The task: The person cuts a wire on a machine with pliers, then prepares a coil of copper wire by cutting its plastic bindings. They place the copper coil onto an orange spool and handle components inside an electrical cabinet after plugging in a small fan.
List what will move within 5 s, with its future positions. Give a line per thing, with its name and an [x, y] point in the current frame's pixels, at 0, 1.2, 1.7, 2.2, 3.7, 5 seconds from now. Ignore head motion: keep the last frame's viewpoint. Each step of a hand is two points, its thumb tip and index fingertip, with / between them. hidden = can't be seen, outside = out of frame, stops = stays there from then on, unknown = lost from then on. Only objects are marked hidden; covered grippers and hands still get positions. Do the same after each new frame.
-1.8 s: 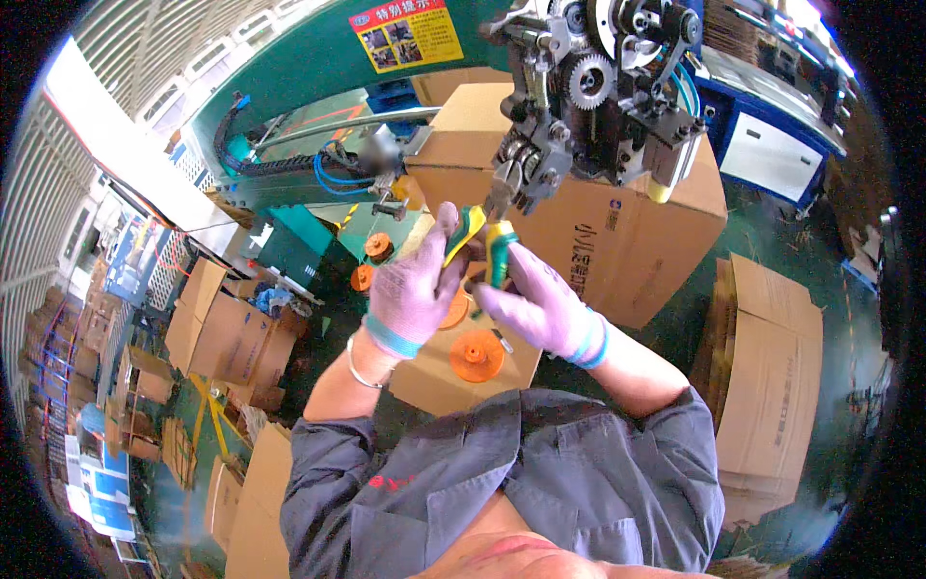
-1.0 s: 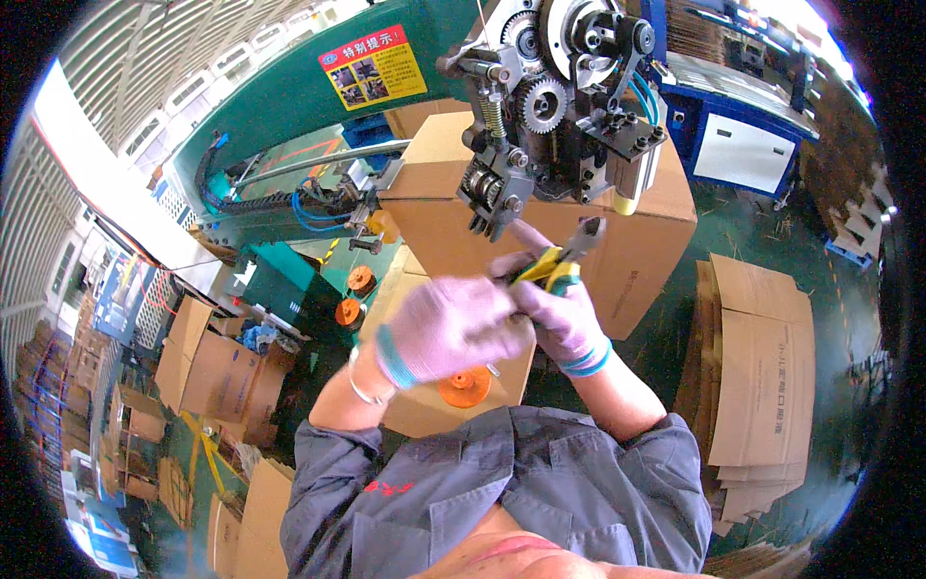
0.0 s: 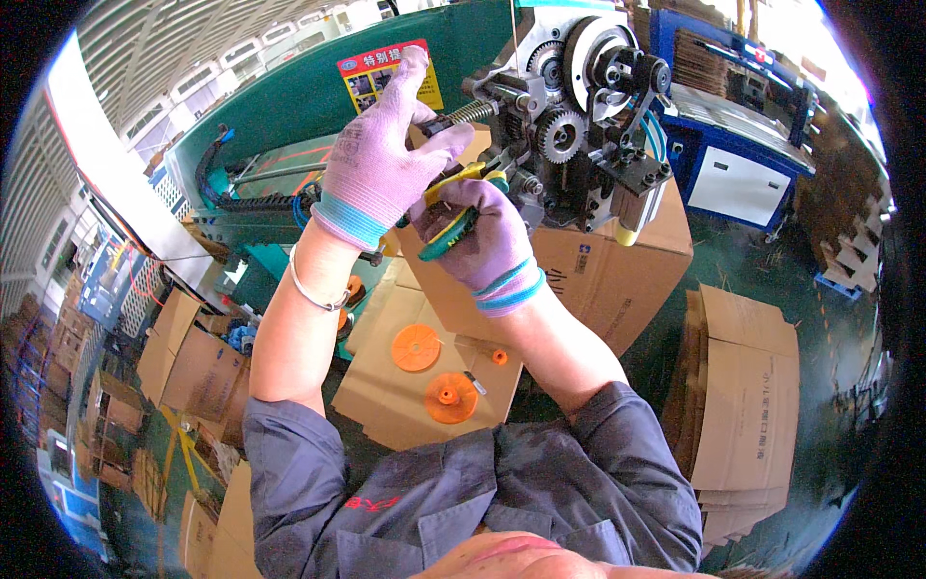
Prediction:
yellow and green cutting pliers: [466, 195] [492, 122] [376, 401] [529, 429] [475, 351] hidden
small flat knife blade: [475, 384] [475, 384] [475, 384] [475, 384] [482, 385] [680, 191]
short piece of copper wire: hidden hidden [327, 340] [427, 467] [410, 482] hidden
left hand: [467, 139]/[411, 60] [462, 148]/[450, 85] [328, 275]/[337, 243] [413, 483]/[411, 481] [414, 481]/[411, 476] [541, 435]/[536, 432]
right hand: [452, 191]/[434, 159] [475, 187]/[438, 182] [395, 433]/[366, 402] [529, 437]/[535, 428] [497, 394]/[500, 394] [674, 208]/[669, 205]

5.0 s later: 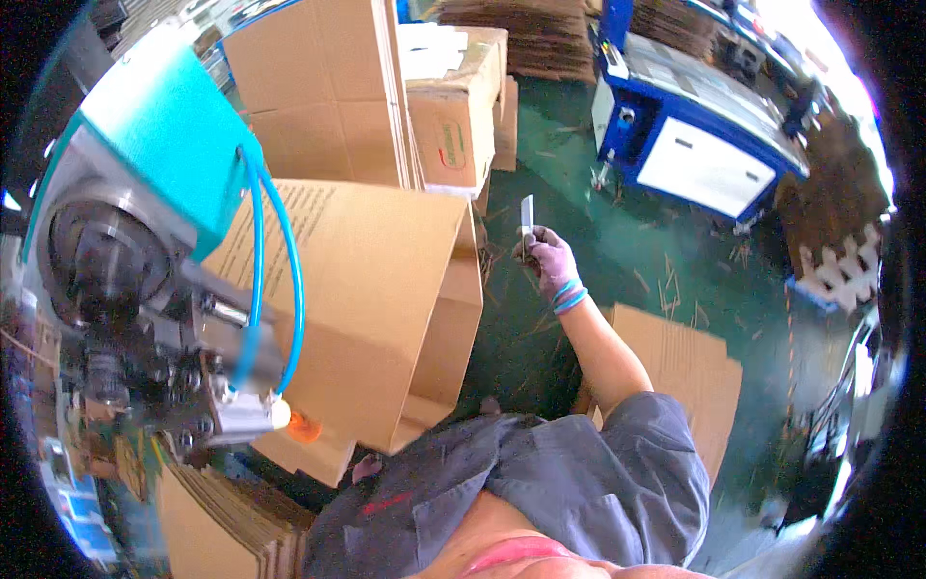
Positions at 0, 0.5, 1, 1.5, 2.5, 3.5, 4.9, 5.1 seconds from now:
small flat knife blade: [527, 224] [487, 68] [422, 35] [350, 22] hidden hidden hidden hidden
left hand: [384, 462]/[383, 457] [440, 379]/[438, 379] [460, 326]/[458, 330] [470, 272]/[470, 279] [555, 226]/[549, 240] [579, 384]/[571, 410] [373, 565]/[356, 559] [340, 562]/[327, 554]
right hand: [530, 240]/[524, 232] [498, 80]/[494, 79] [433, 31]/[427, 34] [355, 18]/[353, 19] outside [501, 308]/[509, 328] [480, 449]/[481, 444] [432, 454]/[432, 450]

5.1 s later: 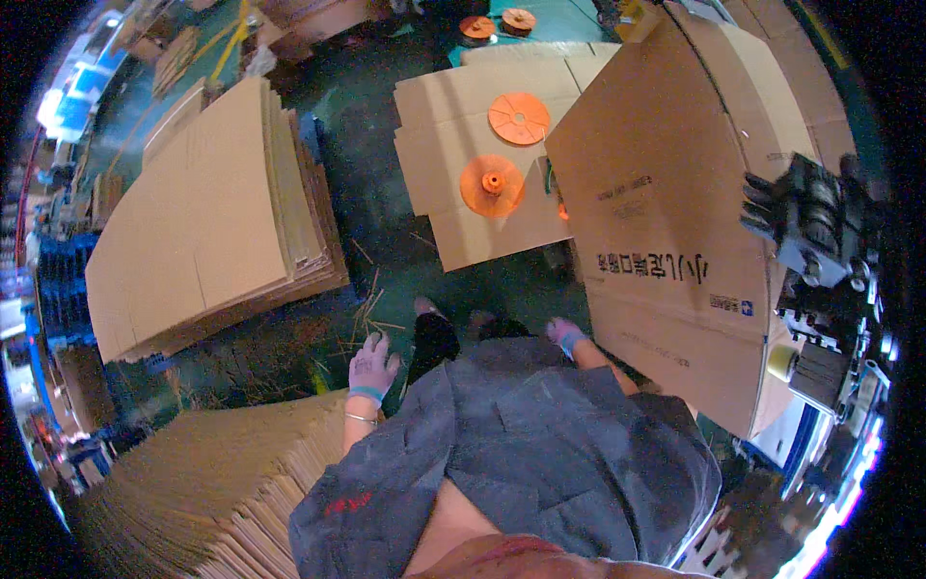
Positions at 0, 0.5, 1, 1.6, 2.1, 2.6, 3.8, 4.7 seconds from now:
yellow and green cutting pliers: [548, 175] [565, 173] [529, 152] [249, 128] [243, 66] outside [233, 24] [252, 52]
left hand: [396, 357]/[386, 335] [367, 321]/[362, 302] [334, 252]/[323, 226] [254, 134]/[256, 143] [206, 53]/[198, 49] [240, 110]/[231, 114] [204, 69]/[207, 65] [231, 41]/[238, 39]
right hand: [550, 331]/[548, 325] [555, 194]/[563, 187] [522, 168]/[525, 157] [275, 130]/[271, 125] [255, 77]/[248, 84] [275, 8]/[270, 11] [230, 35]/[231, 39] [240, 62]/[245, 62]

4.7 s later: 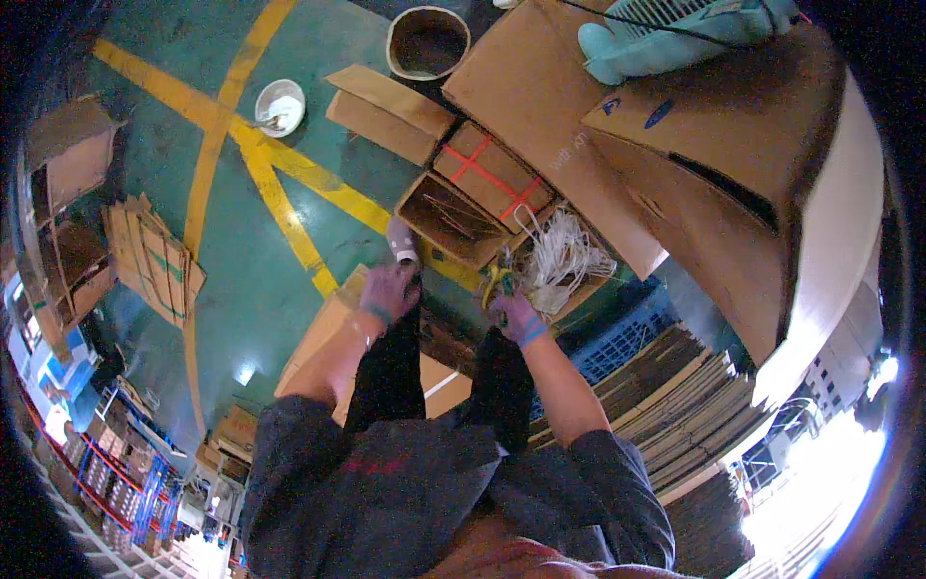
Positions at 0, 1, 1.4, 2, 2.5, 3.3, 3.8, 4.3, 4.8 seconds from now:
yellow and green cutting pliers: [499, 275] [498, 212] [510, 197] [508, 202] [503, 195] [492, 204] [494, 240] [551, 222] [543, 220]
left hand: [417, 292]/[411, 268] [411, 358]/[407, 342] [410, 358]/[406, 343] [408, 360]/[405, 346] [409, 360]/[406, 341] [413, 357]/[410, 338] unknown
right hand: [498, 310]/[494, 296] [494, 223]/[487, 216] [501, 205]/[497, 201] [497, 213]/[493, 204] [498, 204]/[490, 203] [483, 211]/[474, 212] [494, 260]/[506, 242] [554, 244]/[560, 241] [548, 234]/[553, 234]

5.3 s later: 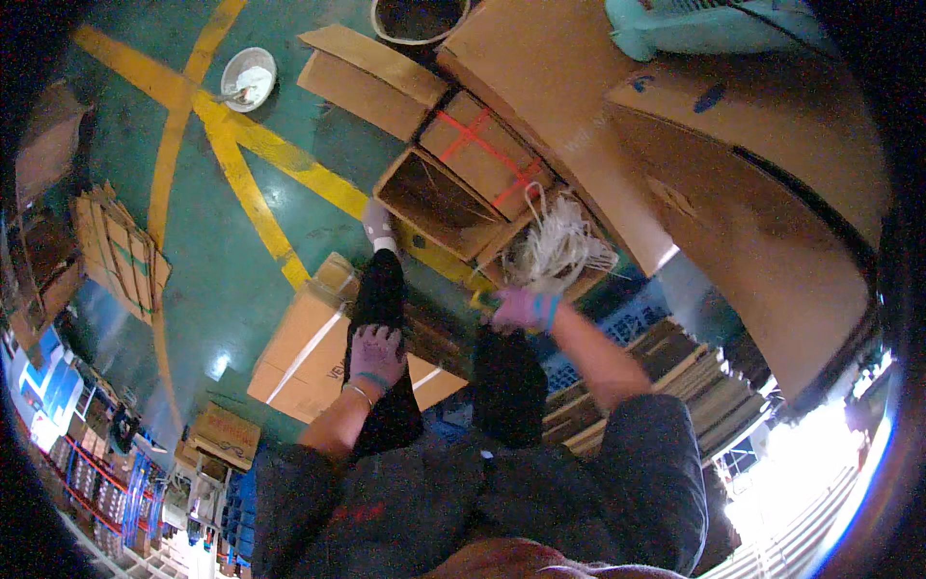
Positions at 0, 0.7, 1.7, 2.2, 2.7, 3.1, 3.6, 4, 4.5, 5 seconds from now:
yellow and green cutting pliers: [483, 303] [496, 154] [491, 237] [520, 258] [474, 244] [476, 243] [472, 251] [475, 266] [506, 253] [495, 242]
small cardboard box with red straps: [485, 153] [485, 153] [477, 151] [483, 153] [472, 170] stops
left hand: [401, 350]/[393, 331] [388, 351]/[384, 331] [489, 179]/[505, 161] [508, 191]/[514, 180] [465, 184]/[453, 162] [446, 147]/[424, 119] [439, 131]/[424, 120] [437, 133]/[427, 126] [441, 143]/[429, 129] [446, 154]/[445, 149]
right hand: [498, 305]/[495, 290] [508, 185]/[513, 184] [510, 244]/[506, 232] [517, 267]/[537, 246] [474, 266]/[482, 237] [475, 264]/[483, 240] [476, 269]/[481, 239] [491, 263]/[488, 240] [511, 267]/[519, 246] [492, 257]/[505, 242]

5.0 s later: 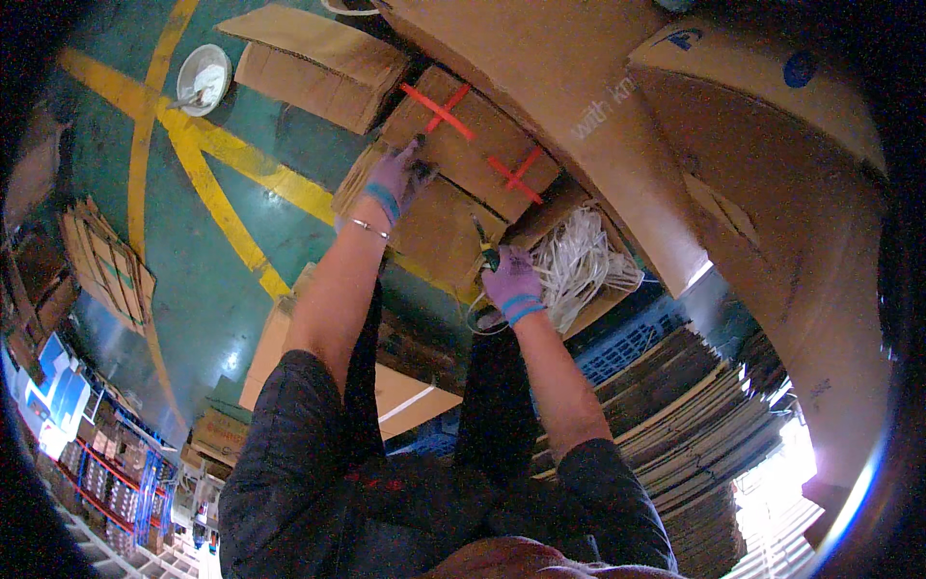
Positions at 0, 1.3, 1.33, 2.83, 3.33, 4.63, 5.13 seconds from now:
yellow and green cutting pliers: [488, 250] [555, 183] [562, 196] [534, 237] [547, 229] [546, 209] [542, 215]
small cardboard box with red straps: [453, 171] [490, 165] [491, 170] [458, 160] [456, 153] [454, 152] [461, 138]
copper wire coil: hidden hidden hidden [506, 186] [506, 186] [506, 186] [499, 160]
left hand: [418, 145]/[419, 138] [458, 101]/[458, 94] [466, 94]/[467, 86] [509, 251]/[520, 230] [510, 181]/[517, 160] [204, 243]/[203, 237] [505, 186]/[508, 177]
right hand: [483, 271]/[502, 249] [542, 230]/[546, 211] [554, 229]/[557, 209] [534, 249]/[527, 248] [544, 244]/[536, 238] [542, 225]/[540, 229] [537, 232]/[536, 228]

